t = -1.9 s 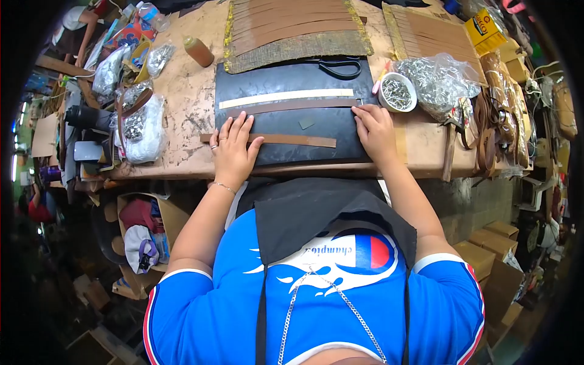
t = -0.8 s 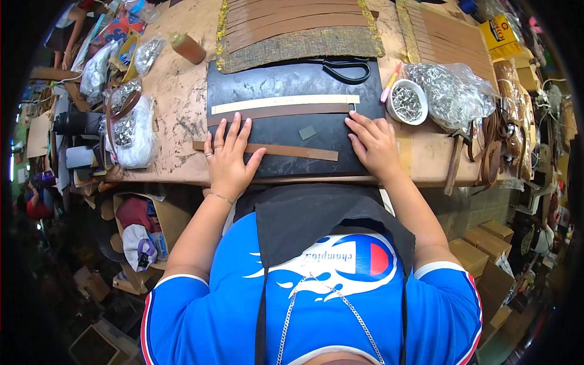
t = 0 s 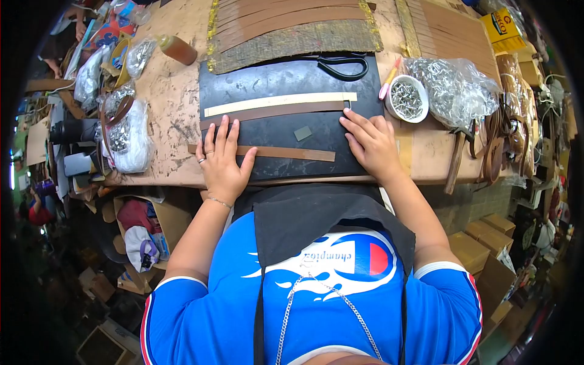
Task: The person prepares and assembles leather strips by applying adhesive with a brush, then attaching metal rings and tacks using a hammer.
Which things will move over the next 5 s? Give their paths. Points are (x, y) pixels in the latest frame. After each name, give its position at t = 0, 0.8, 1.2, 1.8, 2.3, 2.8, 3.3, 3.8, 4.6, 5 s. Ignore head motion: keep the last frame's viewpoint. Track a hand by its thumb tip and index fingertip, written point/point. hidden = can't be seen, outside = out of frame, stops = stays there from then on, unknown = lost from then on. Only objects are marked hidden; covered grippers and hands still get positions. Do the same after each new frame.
brown leather strap with metal ring: (275, 110) (271, 111) (271, 110) (271, 112) (274, 113) (281, 112) (283, 111) (284, 110) (289, 120) (291, 119)
left hand: (251, 149)/(236, 121) (254, 149)/(235, 121) (254, 150)/(237, 120) (257, 148)/(237, 120) (228, 132)/(218, 113) (239, 137)/(226, 120) (249, 142)/(235, 119) (250, 143)/(237, 120) (227, 135)/(221, 124) (224, 132)/(222, 127)
right hand: (349, 136)/(344, 121) (349, 136)/(342, 119) (349, 135)/(341, 119) (348, 135)/(341, 120) (348, 135)/(343, 120) (350, 135)/(344, 121) (357, 130)/(355, 119) (359, 130)/(358, 119) (358, 128)/(364, 125) (359, 130)/(358, 119)

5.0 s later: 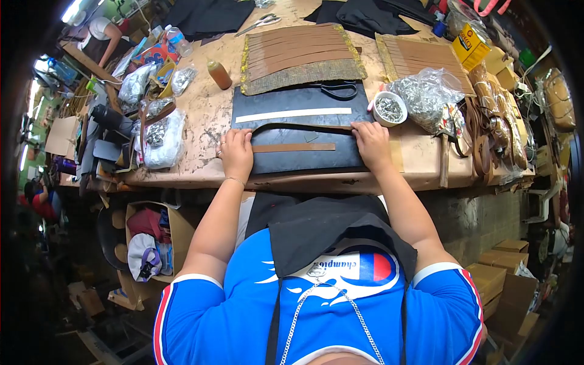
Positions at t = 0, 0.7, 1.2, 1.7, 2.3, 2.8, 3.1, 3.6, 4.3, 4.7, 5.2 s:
left hand: (249, 136)/(248, 134) (242, 134)/(237, 127) stops
right hand: (354, 134)/(352, 124) (364, 130)/(362, 119) (351, 124)/(354, 115) stops

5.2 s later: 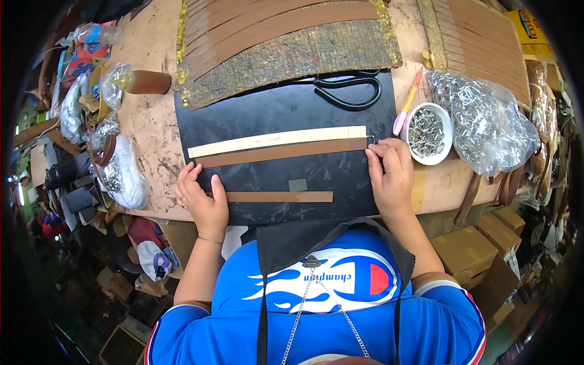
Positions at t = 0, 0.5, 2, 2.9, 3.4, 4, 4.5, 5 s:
left hand: (214, 179)/(198, 166) (214, 179)/(198, 165) (226, 183)/(214, 166) (222, 183)/(212, 166) unknown

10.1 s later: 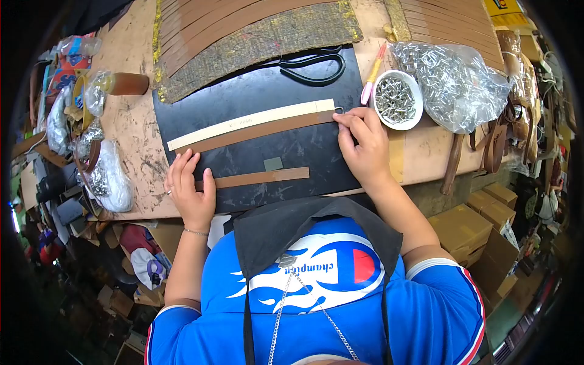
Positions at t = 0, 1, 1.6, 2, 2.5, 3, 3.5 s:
brown leather strap with metal ring: (254, 131) (254, 130) (252, 123) (254, 115) (252, 110) (251, 106) (255, 109)
right hand: (343, 128)/(338, 118) (342, 127)/(338, 119) (337, 127)/(336, 121) (336, 127)/(336, 122) (326, 123)/(334, 119) (322, 120)/(330, 114) (336, 142)/(336, 134)

